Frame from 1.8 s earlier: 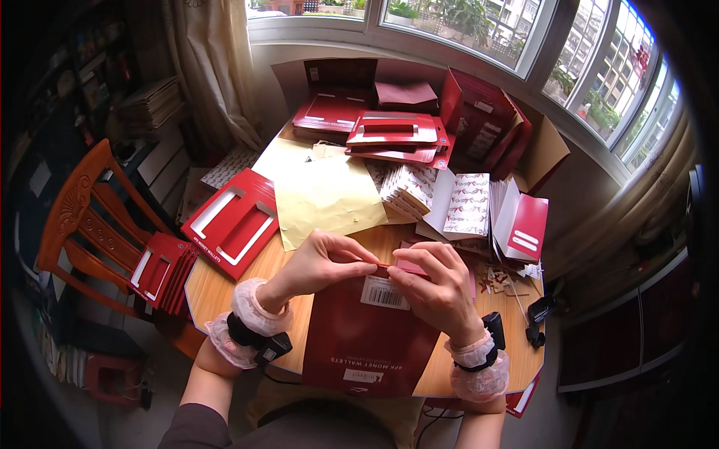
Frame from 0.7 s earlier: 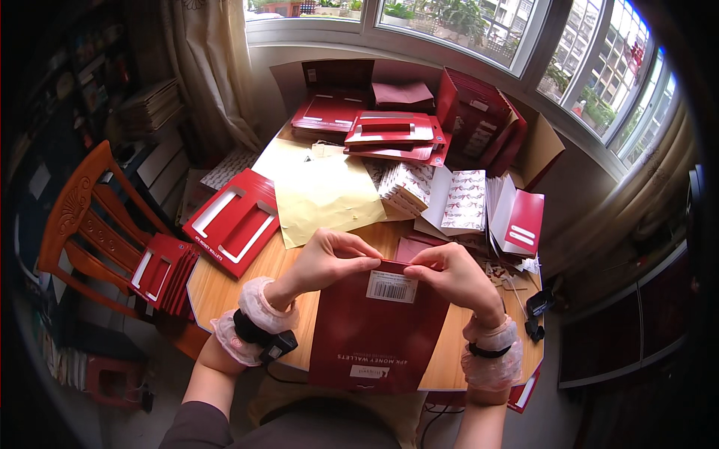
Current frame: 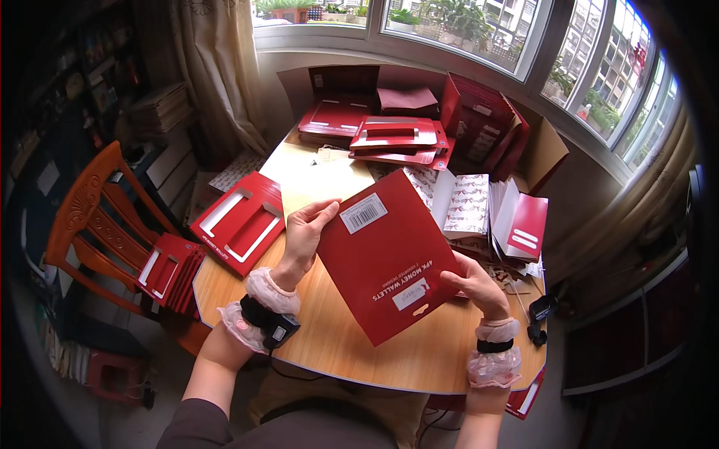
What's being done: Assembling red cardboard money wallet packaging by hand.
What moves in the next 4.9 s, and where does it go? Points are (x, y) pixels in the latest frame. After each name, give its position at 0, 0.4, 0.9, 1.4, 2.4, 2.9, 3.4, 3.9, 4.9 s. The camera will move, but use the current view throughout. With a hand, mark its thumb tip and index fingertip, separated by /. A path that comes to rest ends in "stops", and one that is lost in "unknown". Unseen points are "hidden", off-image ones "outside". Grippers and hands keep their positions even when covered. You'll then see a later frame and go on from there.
red cardboard money wallet package: (390, 256) (405, 246) (405, 249) (404, 255) stops
left hand: (335, 206)/(342, 202) (341, 213)/(350, 212) (348, 221)/(358, 217) (352, 223)/(362, 223) (354, 230)/(367, 228) (353, 229)/(365, 228) (356, 236)/(370, 223) (355, 228)/(367, 223) (356, 230)/(367, 226)
right hand: (443, 269)/(432, 253) (465, 247)/(457, 249) (467, 246)/(460, 245) stops

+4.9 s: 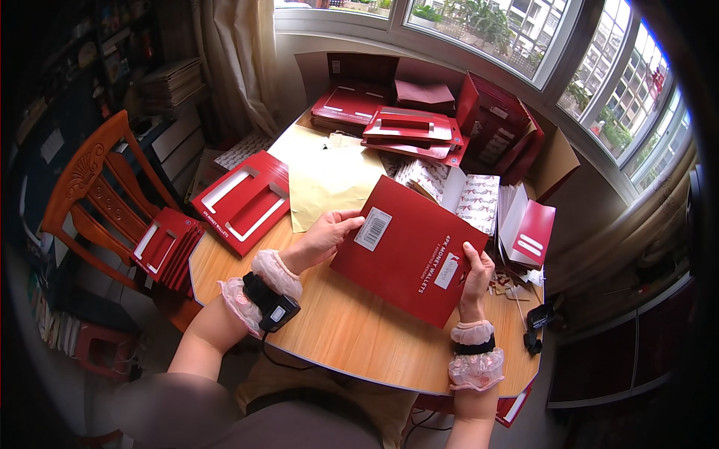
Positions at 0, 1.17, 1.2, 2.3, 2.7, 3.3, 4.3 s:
red cardboard money wallet package: (409, 249) (414, 238) (417, 236) (402, 237) (398, 241) (407, 265) (396, 279)
left hand: (361, 218)/(372, 216) (365, 221)/(375, 216) (366, 222)/(374, 213) (342, 188)/(370, 196) (362, 215)/(371, 209) (380, 257)/(389, 239) (375, 272)/(382, 260)
right hand: (469, 244)/(461, 241) (474, 244)/(469, 240) (475, 244)/(471, 240) (451, 289)/(444, 276) (473, 272)/(459, 246) (406, 281)/(403, 253) (393, 294)/(398, 289)

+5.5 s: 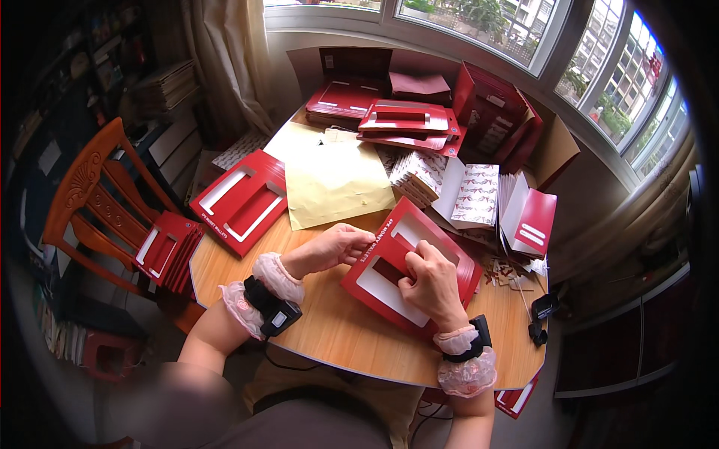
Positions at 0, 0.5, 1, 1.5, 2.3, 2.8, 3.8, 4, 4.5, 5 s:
red cardboard money wallet package: (411, 266) (405, 272) (400, 280) (397, 281) (394, 242) (398, 228) (399, 231) (398, 230) (403, 228) (407, 226)
left hand: (370, 234)/(380, 243) (383, 251)/(388, 258) (382, 265)/(388, 261) (378, 265)/(384, 261) (366, 234)/(370, 221) (366, 226)/(370, 212) (369, 228)/(372, 213) (369, 228)/(370, 215) (351, 195)/(367, 207) (357, 207)/(370, 205)
right hand: (410, 277)/(414, 268) (401, 281)/(405, 275) (395, 288)/(396, 272) (391, 289)/(398, 277) (475, 230)/(502, 221) (428, 247)/(431, 237) (427, 248)/(432, 238) (426, 248)/(432, 238) (433, 246)/(438, 236) (437, 245)/(442, 234)

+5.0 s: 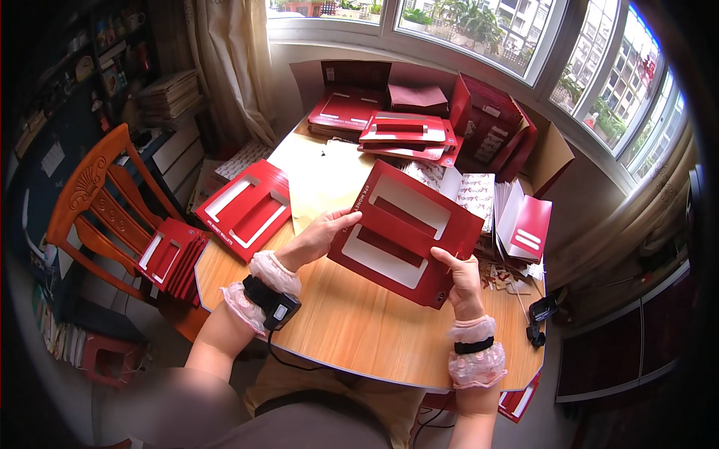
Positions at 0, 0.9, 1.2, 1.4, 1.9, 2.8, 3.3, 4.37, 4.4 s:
red cardboard money wallet package: (406, 232) (407, 168) (414, 129) stops
red cardboard money wallet package: (247, 209) (247, 209) (247, 209) (247, 209) (247, 209) (247, 209) (247, 204) (400, 257) (401, 259)
left hand: (358, 215)/(370, 213) (338, 190)/(360, 192) (323, 189)/(333, 188) (324, 192)/(334, 191) (327, 191)/(337, 191) (286, 195)/(281, 179) (253, 202)/(246, 186) (379, 262)/(403, 238) (380, 265)/(404, 240)
right hand: (435, 251)/(440, 240) (445, 194)/(437, 192) (449, 143)/(443, 145) (443, 136)/(436, 138) (445, 143)/(440, 143) (428, 248)/(423, 246) (426, 251)/(422, 248) (458, 243)/(454, 236) (453, 248)/(452, 239)

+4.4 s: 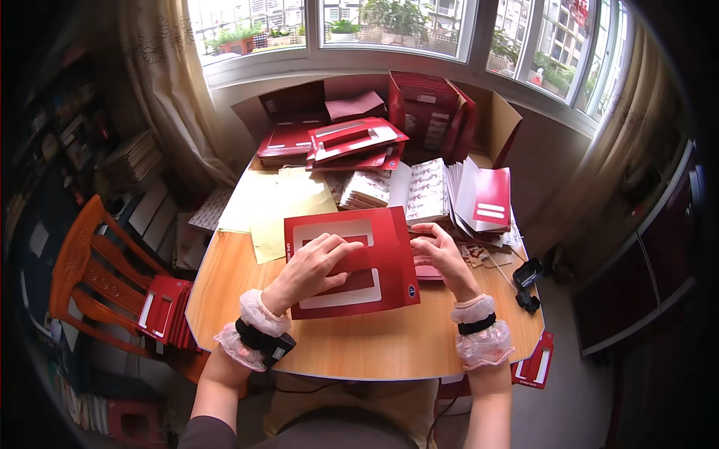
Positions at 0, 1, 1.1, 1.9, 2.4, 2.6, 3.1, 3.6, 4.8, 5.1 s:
red cardboard money wallet package: (351, 262) (361, 259) (364, 259) (362, 274) (360, 275) (365, 269) (382, 271) (386, 281) (381, 280) (386, 275)
left hand: (346, 272)/(361, 244) (347, 276)/(355, 255) (348, 276)/(357, 256) (352, 289)/(364, 271) (358, 292)/(365, 255) (360, 288)/(364, 253) (357, 267)/(360, 250) (358, 269)/(360, 248) (342, 254)/(344, 241) (329, 238)/(336, 234)
right hand: (414, 240)/(413, 231) (421, 247)/(414, 245) (424, 250)/(418, 247) (486, 238)/(487, 236) (369, 294)/(362, 273) (380, 291)/(372, 274) (389, 286)/(387, 270) (381, 291)/(379, 276) (444, 250)/(437, 250) (469, 241)/(433, 236)

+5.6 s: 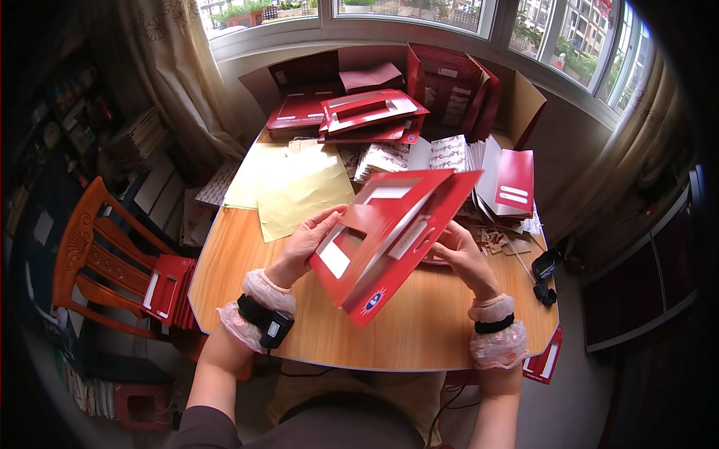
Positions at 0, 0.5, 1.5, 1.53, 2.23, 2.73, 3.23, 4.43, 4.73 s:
red cardboard money wallet package: (388, 238) (384, 314) (398, 179) (395, 181) (386, 185) (387, 186) (386, 181) stops
left hand: (334, 215)/(345, 209) (361, 253)/(374, 253) (343, 220)/(342, 193) (346, 223)/(342, 192) (350, 237)/(350, 203) (349, 235)/(352, 211) (349, 235)/(351, 220) (353, 239)/(354, 224) (352, 238)/(353, 228)
right hand: (425, 245)/(422, 222) (409, 260)/(408, 232) (429, 228)/(423, 237) (429, 228)/(423, 237) (412, 247)/(420, 208) (415, 242)/(421, 213) (418, 237)/(418, 221) (413, 249)/(410, 242) (411, 247)/(409, 240)

